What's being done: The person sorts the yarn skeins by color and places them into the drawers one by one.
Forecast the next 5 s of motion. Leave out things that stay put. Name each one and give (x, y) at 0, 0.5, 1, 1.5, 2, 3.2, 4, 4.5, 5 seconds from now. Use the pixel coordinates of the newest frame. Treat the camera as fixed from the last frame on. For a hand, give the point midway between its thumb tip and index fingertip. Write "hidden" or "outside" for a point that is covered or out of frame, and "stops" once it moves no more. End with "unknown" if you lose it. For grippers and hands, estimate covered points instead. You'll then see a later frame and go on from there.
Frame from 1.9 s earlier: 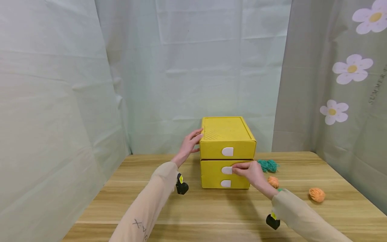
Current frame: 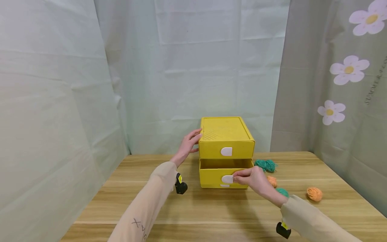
right hand: (227, 179) (227, 181) (227, 181) (231, 179) (236, 174) (264, 157) (266, 167) (267, 174) (268, 179)

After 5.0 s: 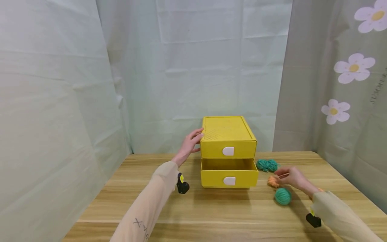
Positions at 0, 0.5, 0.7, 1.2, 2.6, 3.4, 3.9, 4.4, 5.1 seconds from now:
small orange yarn skein: (273, 182) (274, 181) (274, 181) (273, 182) (271, 169) (267, 158) (255, 156) (240, 155) (222, 157)
right hand: (270, 179) (269, 180) (268, 180) (268, 182) (266, 169) (263, 157) (251, 156) (235, 155) (217, 158)

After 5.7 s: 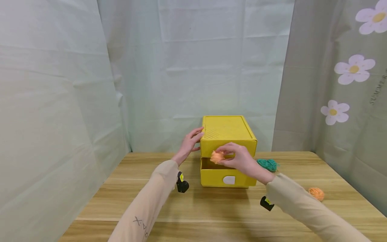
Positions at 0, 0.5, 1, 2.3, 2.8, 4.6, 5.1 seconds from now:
small orange yarn skein: (217, 157) (224, 167) stops
right hand: (211, 158) (214, 156) (224, 155) (273, 156) (289, 164) (308, 188) unknown

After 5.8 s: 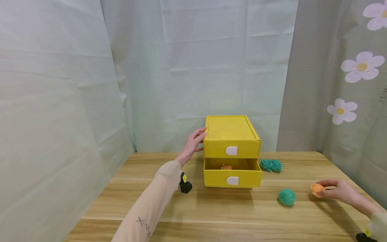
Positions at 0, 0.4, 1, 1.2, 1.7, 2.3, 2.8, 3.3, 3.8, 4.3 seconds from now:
round orange yarn skein: (318, 190) (315, 183) (305, 177) (300, 175) (291, 172) (283, 164) (273, 161) (261, 157) (252, 157) (250, 157)
right hand: (313, 189) (309, 182) (300, 177) (295, 174) (287, 171) (279, 163) (267, 160) (256, 157) (246, 157) (244, 157)

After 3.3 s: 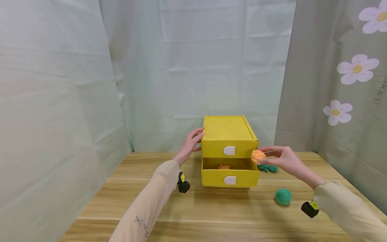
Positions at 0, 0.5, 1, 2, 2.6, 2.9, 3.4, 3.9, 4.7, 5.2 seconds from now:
round orange yarn skein: (258, 157) (249, 157) (247, 157) (235, 167) stops
right hand: (253, 157) (244, 157) (241, 157) (244, 159) (239, 169) (236, 175) (232, 181) (229, 181) (229, 177) (228, 176)

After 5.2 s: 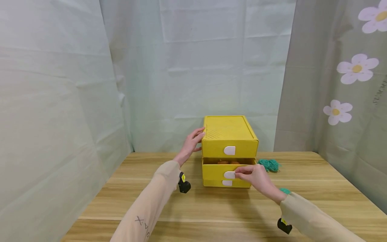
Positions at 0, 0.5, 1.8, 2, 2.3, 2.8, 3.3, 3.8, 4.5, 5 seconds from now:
right hand: (228, 175) (228, 173) (227, 167) (227, 167) (227, 167) (229, 170) (228, 176) (227, 179) stops

